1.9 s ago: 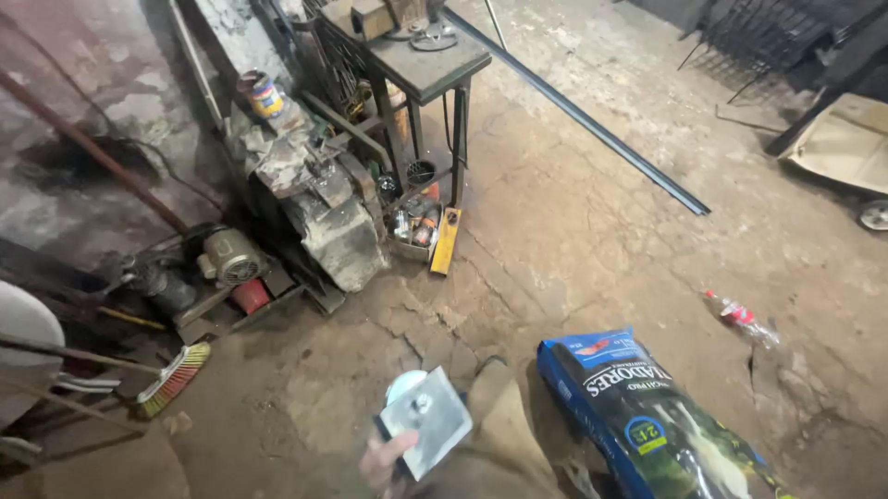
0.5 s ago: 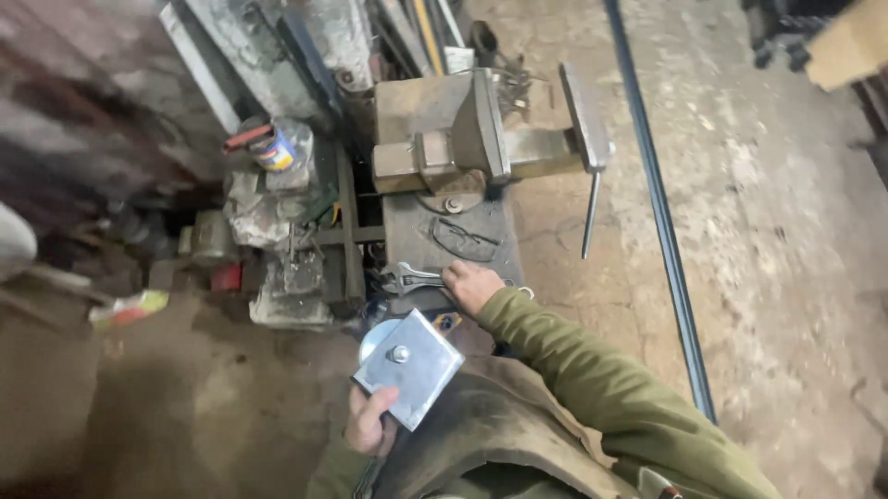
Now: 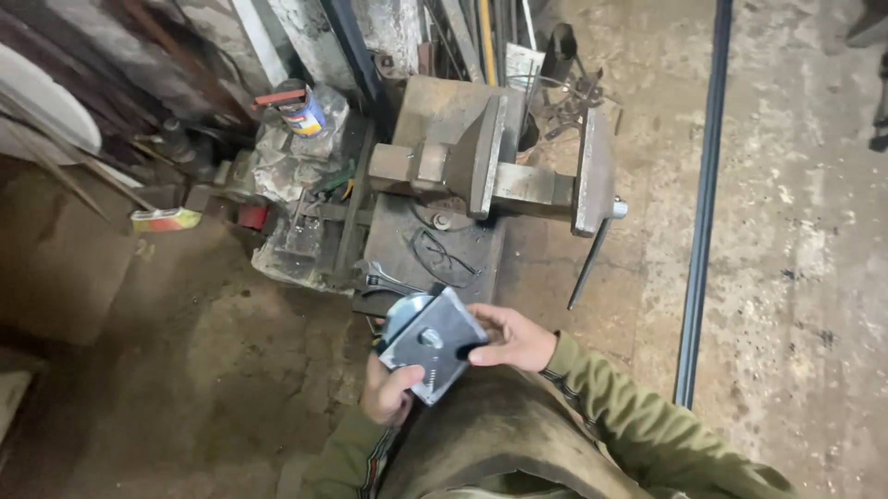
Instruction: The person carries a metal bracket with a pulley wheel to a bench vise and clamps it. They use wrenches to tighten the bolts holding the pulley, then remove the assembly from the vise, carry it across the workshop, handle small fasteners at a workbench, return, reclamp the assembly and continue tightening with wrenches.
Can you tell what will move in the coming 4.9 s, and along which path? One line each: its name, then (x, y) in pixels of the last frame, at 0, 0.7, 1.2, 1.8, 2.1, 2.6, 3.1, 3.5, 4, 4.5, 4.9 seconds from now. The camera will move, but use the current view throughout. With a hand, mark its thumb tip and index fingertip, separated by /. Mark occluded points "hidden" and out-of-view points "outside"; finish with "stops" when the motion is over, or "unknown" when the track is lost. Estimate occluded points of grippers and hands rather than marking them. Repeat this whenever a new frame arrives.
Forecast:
metal bracket with pulley wheel: (431, 344) (485, 349) (509, 310) (546, 212) (552, 178) (552, 175) (547, 180) (552, 176) (564, 166) (553, 165) (553, 165)
steel vise handle: (590, 261) (590, 261) (590, 261) (590, 261) (579, 270) (602, 291) (596, 237) (582, 270) (605, 268) (605, 280) (605, 280)
left hand: (417, 371)/(423, 326) (451, 370)/(483, 319) (506, 340)/(521, 264) (561, 218)/(568, 175) (561, 188)/(567, 149) (560, 184)/(568, 146) (557, 185)/(563, 150) (559, 180)/(568, 144) (567, 186)/(576, 123) (405, 331)/(408, 334) (460, 345)/(469, 334)
right hand: (474, 355)/(450, 318) (487, 375)/(499, 332) (508, 329)/(525, 287) (556, 243)/(583, 190) (602, 253)/(604, 244) (619, 317)/(593, 308) (595, 211)/(582, 188) (556, 295)/(567, 301) (582, 300)/(585, 319) (494, 313)/(503, 294) (446, 321)/(460, 297)

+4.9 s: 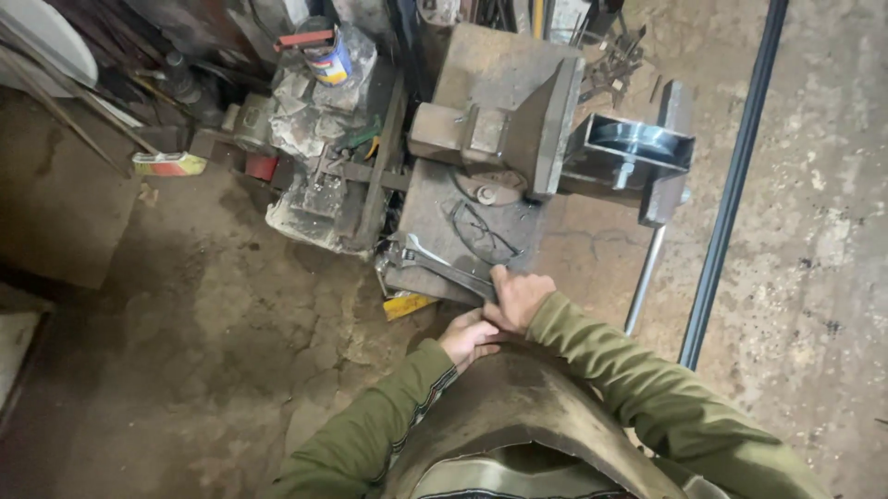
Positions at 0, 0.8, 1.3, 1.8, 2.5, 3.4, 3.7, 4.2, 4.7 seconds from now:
silver combination wrench: (451, 266) (430, 283) (520, 296) (624, 318) (642, 312) (824, 360) (875, 386) (723, 262) (538, 123)
dark adjustable wrench: (447, 274) (621, 330) (733, 150) (696, 141) (719, 151) (816, 117) (796, 137) (841, 111) (851, 109)
left hand: (492, 326)/(500, 315) (459, 314)/(457, 320) (538, 326)/(548, 344) (643, 333)/(658, 340) (655, 330)/(665, 337) (825, 373)/(797, 367) (817, 379)/(810, 392) (764, 249)/(754, 265) (499, 50)/(524, 75)
right hand: (484, 303)/(500, 278) (665, 352)/(659, 340) (764, 168)/(748, 157) (762, 148)/(734, 140) (785, 168)/(764, 151) outside/(870, 111) (882, 150)/(847, 144) outside outside

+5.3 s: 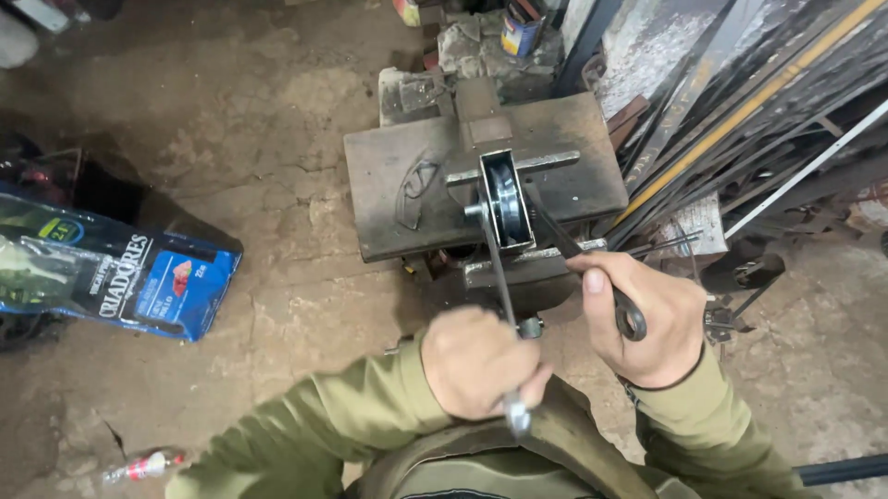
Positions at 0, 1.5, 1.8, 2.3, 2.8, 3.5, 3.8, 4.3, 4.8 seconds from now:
silver combination wrench: (505, 305) (395, 356) (389, 373) (343, 334) (360, 159) (427, 125) (434, 124) (448, 250) (474, 307)
dark adjustable wrench: (576, 258) (569, 257) (568, 249) (569, 249) (571, 252) (575, 253) (576, 252) (571, 263) (600, 293)
left hand: (550, 369)/(511, 370) (392, 328)/(374, 307) (375, 401)/(391, 377) (353, 315)/(338, 336) (203, 64)/(280, 78) outside/(381, 9) outside/(402, 20) (476, 262)/(464, 256) (504, 385)/(490, 406)
right hand: (591, 265)/(579, 258) (597, 263)/(581, 264) (594, 257)/(578, 259) (597, 256)/(581, 260) (594, 261)/(582, 264) (592, 267)/(582, 268) (591, 264)/(580, 268) (571, 266)/(563, 273) (573, 276)/(571, 289)

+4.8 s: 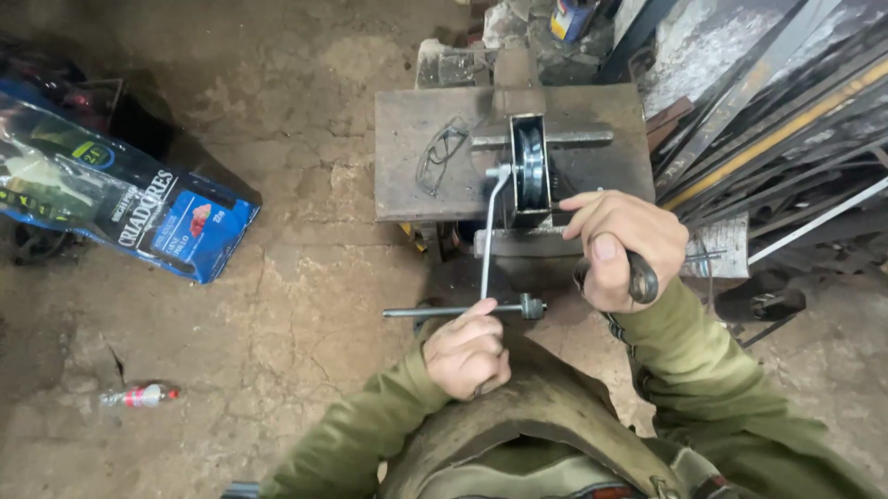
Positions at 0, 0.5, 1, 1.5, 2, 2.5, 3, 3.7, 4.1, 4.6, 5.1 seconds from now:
silver combination wrench: (486, 270) (366, 79) (470, 70) (450, 8) (480, 257) (483, 273) (489, 257) (404, 271) (462, 99) (485, 90) (484, 119)
dark adjustable wrench: (624, 256) (615, 255) (593, 206) (604, 215) (646, 243) (621, 147) (593, 80) (594, 82) (582, 90) (584, 94) (571, 102)
left hand: (504, 353)/(487, 370) (413, 20)/(392, 72) outside outside/(482, 2) (483, 376)/(475, 354) (496, 353)/(480, 352) (483, 346)/(485, 339) (454, 297)/(404, 266) outside outside outside/(460, 17)
right hand: (600, 232)/(593, 253) (592, 256)/(592, 263) (610, 259)/(610, 268) (607, 232)/(611, 258) (616, 218)/(605, 237) (637, 63)/(624, 121) outside/(621, 3) outside outside outside outside

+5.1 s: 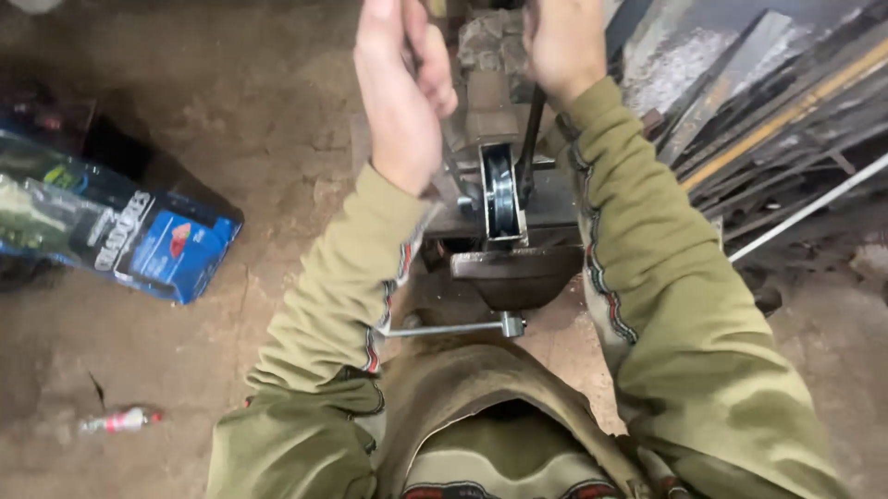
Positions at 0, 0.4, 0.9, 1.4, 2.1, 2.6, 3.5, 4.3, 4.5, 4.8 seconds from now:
silver combination wrench: (444, 146) (406, 157) (407, 236) (353, 57) (408, 167) (414, 177) (417, 213) (415, 201) (441, 190) (454, 182)
dark adjustable wrench: (534, 118) (537, 95) (531, 94) (587, 144) (535, 159) (511, 171) (578, 317) (574, 309) stops
left hand: outside/(414, 47) (386, 158)/(421, 165) (399, 276)/(419, 234) (357, 36)/(380, 91) (445, 170)/(423, 178) (449, 176)/(431, 186) (457, 220)/(433, 223) (465, 222)/(437, 191) (489, 207)/(473, 144) (497, 199)/(481, 144)
right hand: outside/(527, 12) outside/(534, 15) (529, 15)/(531, 44) (560, 16)/(545, 16) (503, 152)/(499, 141) (481, 171)/(496, 153) (540, 313)/(563, 329) (534, 311)/(571, 326) stops

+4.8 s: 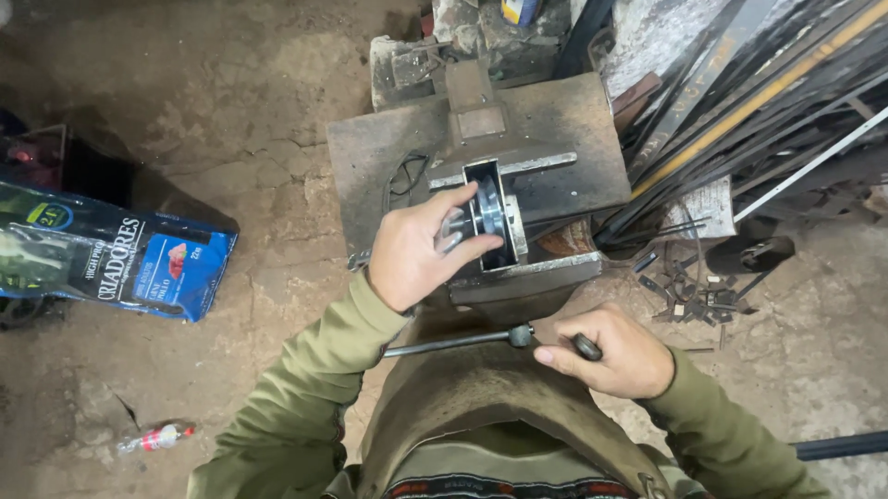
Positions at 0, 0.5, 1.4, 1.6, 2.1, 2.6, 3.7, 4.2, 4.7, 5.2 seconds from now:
silver combination wrench: (447, 233) (451, 227) (350, 269) (347, 278) (368, 273) (335, 275) (338, 307) (340, 326) (409, 339) (442, 359)
dark adjustable wrench: (586, 347) (583, 347) (483, 210) (492, 229) (586, 404) (737, 329) (557, 316) (556, 328) (544, 308) (535, 301)
left hand: (495, 247)/(472, 188) (498, 248)/(484, 176) (384, 250)/(370, 230) (380, 260)/(375, 248) (401, 263)/(397, 255) (370, 260)/(365, 264) (303, 279)/(329, 284) (285, 399)/(344, 310) (360, 481)/(384, 386) outside/(458, 382)
right hand: (542, 359)/(587, 361) (539, 357)/(590, 359) (445, 244)/(474, 175) (455, 267)/(486, 183) (542, 409)/(571, 417) (862, 426)/(860, 412) (565, 420)/(587, 410) (573, 431)/(552, 375) (544, 383)/(529, 332) (517, 355)/(532, 345)

